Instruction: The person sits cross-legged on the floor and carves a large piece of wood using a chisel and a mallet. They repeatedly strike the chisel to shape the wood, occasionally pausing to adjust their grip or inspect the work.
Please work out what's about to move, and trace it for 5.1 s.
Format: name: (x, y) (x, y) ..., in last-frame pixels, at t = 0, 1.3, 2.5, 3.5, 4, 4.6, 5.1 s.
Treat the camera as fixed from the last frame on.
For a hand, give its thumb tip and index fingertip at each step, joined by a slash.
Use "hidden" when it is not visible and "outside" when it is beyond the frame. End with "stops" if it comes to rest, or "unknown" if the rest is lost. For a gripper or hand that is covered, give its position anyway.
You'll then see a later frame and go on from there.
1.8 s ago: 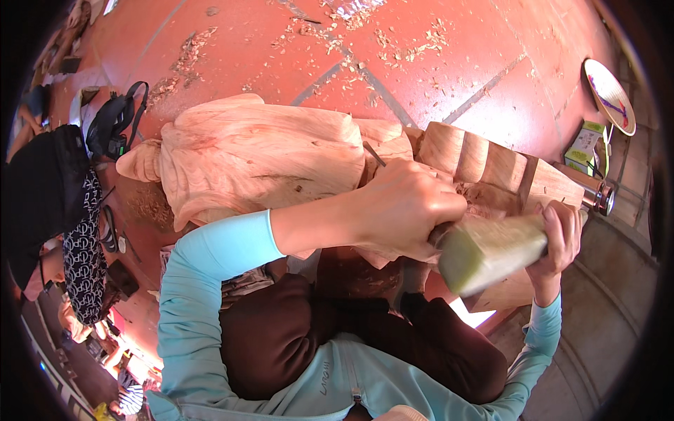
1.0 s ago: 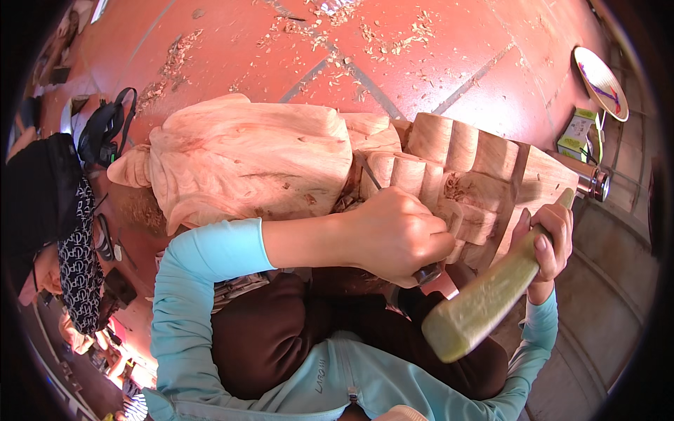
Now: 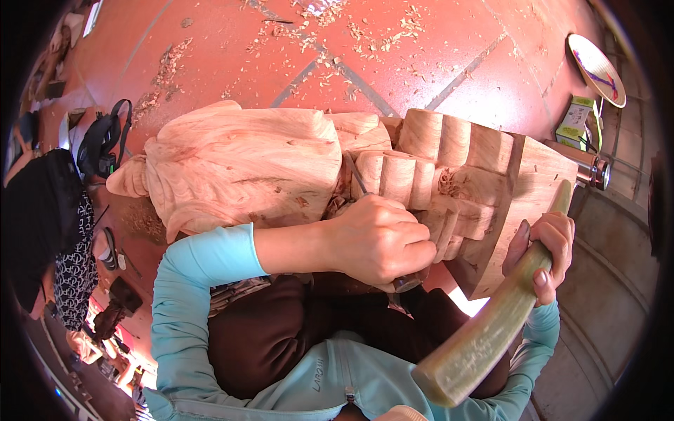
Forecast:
dark-handled steel chisel: (364, 191) (363, 187) (322, 239) (364, 143) (387, 91) (420, 112) (408, 135)
long green club mallet: (503, 310) (494, 294) (513, 224) (527, 215) (524, 213) (537, 209) (541, 204)
left hand: (407, 262)/(401, 252) (403, 256)/(396, 246) (390, 274)/(383, 275) (364, 269)/(348, 228) (497, 39)/(461, 33) (492, 71)/(476, 83) (497, 90)/(475, 100)
right hand: (522, 223)/(529, 271) (509, 225)/(503, 253) (517, 230)/(538, 201) (518, 204)/(523, 192) (518, 201)/(523, 188) (519, 214)/(524, 200) (521, 217)/(529, 204)

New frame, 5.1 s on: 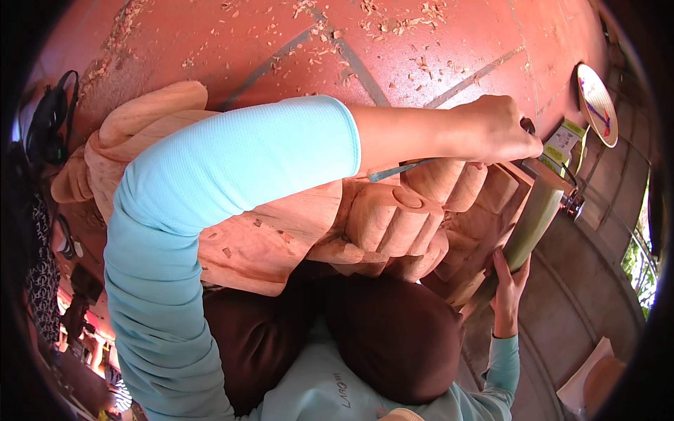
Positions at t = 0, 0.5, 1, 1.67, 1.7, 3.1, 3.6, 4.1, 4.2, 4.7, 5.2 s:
dark-handled steel chisel: (419, 163) (404, 169) (403, 164) (406, 150) (405, 150) (407, 133) (393, 157) (399, 157) (399, 150) (404, 142) (405, 135)
long green club mallet: (521, 242) (558, 195) (565, 173) (552, 132) (562, 131) (553, 118) (546, 142) (541, 146) (547, 144) (548, 139) (559, 127)
left hand: (532, 151)/(506, 151) (527, 145)/(495, 146) (518, 134)/(490, 136) (499, 101)/(475, 110) (498, 100)/(475, 110) (501, 79)/(477, 93) (516, 122)/(476, 121) (499, 120)/(466, 125) (498, 114)/(468, 120) (493, 105)/(464, 106) (497, 80)/(475, 87)
right hand: (500, 249)/(510, 237) (532, 207)/(548, 178) (539, 188)/(547, 161) (544, 148)/(548, 110) (545, 144)/(549, 104) (529, 130)/(538, 97) (533, 157)/(544, 115) (529, 163)/(543, 116) (529, 164)/(540, 120) (531, 158)/(542, 114) (539, 143)/(546, 110)

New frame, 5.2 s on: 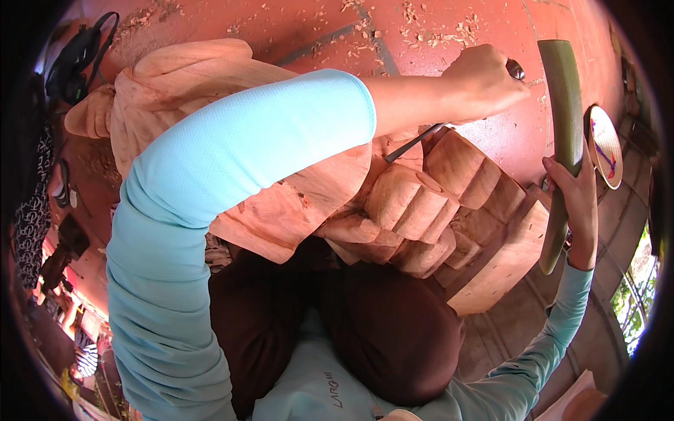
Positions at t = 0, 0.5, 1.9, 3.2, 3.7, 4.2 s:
dark-handled steel chisel: (432, 129) (424, 128) (400, 140) (400, 136) (390, 153) (387, 164)
long green club mallet: (569, 147) (556, 136) (557, 105) (566, 106) (564, 110) (566, 118)
left hand: (520, 93)/(500, 97) (501, 79)/(484, 86) (476, 63)/(462, 74) (476, 49)/(468, 67) (477, 57)/(467, 74) (476, 67)/(468, 79)
right hand: (549, 158)/(558, 132) (549, 149)/(558, 106) (540, 128)/(545, 82) (547, 122)/(554, 74) (546, 124)/(557, 74) (545, 128)/(559, 74)

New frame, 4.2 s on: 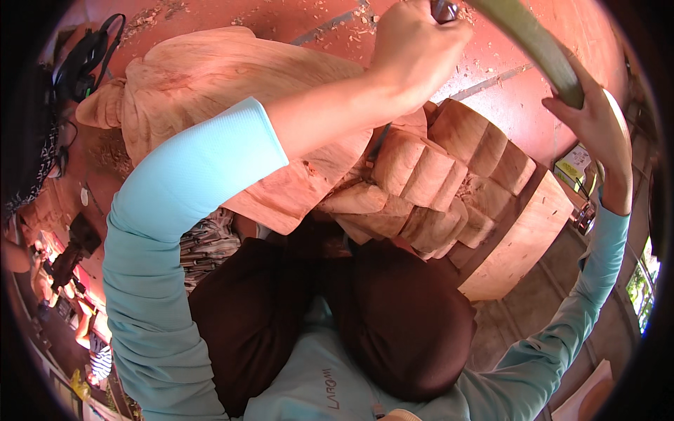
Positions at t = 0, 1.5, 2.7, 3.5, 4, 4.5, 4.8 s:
dark-handled steel chisel: (386, 128) (382, 143) (383, 132) (428, 25) (429, 25) (425, 27) (361, 144)
long green club mallet: (563, 78) (564, 78) (571, 69) (572, 78) (572, 72) (567, 67) (560, 92)
left hand: (462, 28)/(455, 39) (457, 25)/(441, 46) (452, 21)/(443, 33) (450, 37)/(437, 51) (449, 36)/(434, 51) (448, 40)/(433, 53) (417, 35)/(394, 58)
right hand: (544, 90)/(550, 36) (544, 84)/(556, 35) (549, 82)/(548, 27) (551, 92)/(554, 37) (551, 86)/(553, 31) (558, 99)/(555, 32) (544, 111)/(553, 54)

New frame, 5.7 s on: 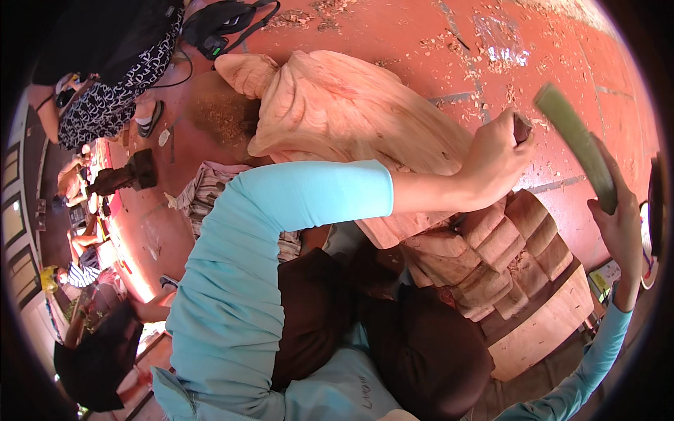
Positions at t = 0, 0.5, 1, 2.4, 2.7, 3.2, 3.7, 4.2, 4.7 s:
dark-handled steel chisel: (520, 129) (517, 156) (492, 288) (470, 248) (464, 243) (474, 283) (511, 192) (507, 178) (505, 178)
long green club mallet: (595, 168) (584, 204) (596, 315) hidden (593, 391) (587, 374) (614, 252) (614, 218) (612, 189)
left hand: (534, 140)/(523, 143) (534, 167)/(521, 175) (506, 369)/(511, 370) (543, 289)/(519, 289) (535, 285)/(518, 284) (526, 330)/(541, 322) (589, 173)/(568, 163) (573, 138)/(551, 143) (563, 134)/(547, 135)
right hand: (597, 200)/(608, 152) (586, 234)/(598, 175) (554, 329)/(577, 318) unknown

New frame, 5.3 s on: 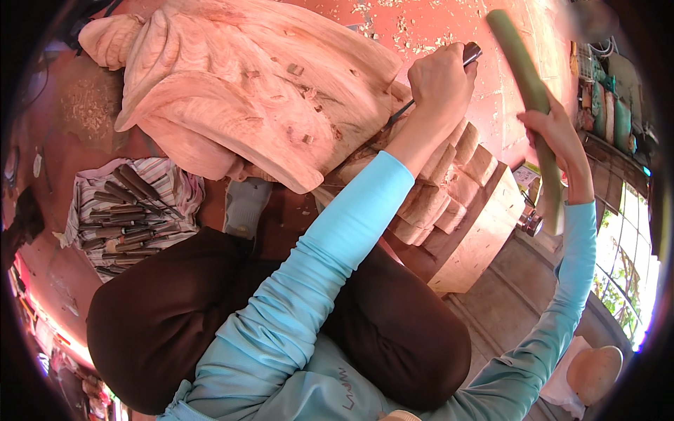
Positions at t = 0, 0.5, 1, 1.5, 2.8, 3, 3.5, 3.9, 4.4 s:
dark-handled steel chisel: (411, 103) (409, 108) (407, 111) (405, 111) (410, 114) (431, 150) (412, 121) (410, 122) (406, 127)
long green club mallet: (537, 108) (537, 117) (541, 125) (538, 129) (535, 141) (541, 147) (541, 148) (532, 150) (540, 156)
left hand: (475, 64)/(459, 62) (477, 70)/(463, 61) (477, 70)/(463, 65) (471, 70)/(456, 66) (476, 83)/(466, 74) (521, 142)/(516, 125) (488, 98)/(482, 81) (483, 101)/(479, 85) (483, 103)/(482, 85)
right hand: (520, 121)/(523, 82) (517, 128)/(522, 91) (519, 133)/(529, 97) (521, 136)/(531, 101) (516, 150)/(527, 116) (522, 154)/(535, 123) (520, 154)/(531, 132) (518, 157)/(531, 124) (518, 162)/(533, 132)

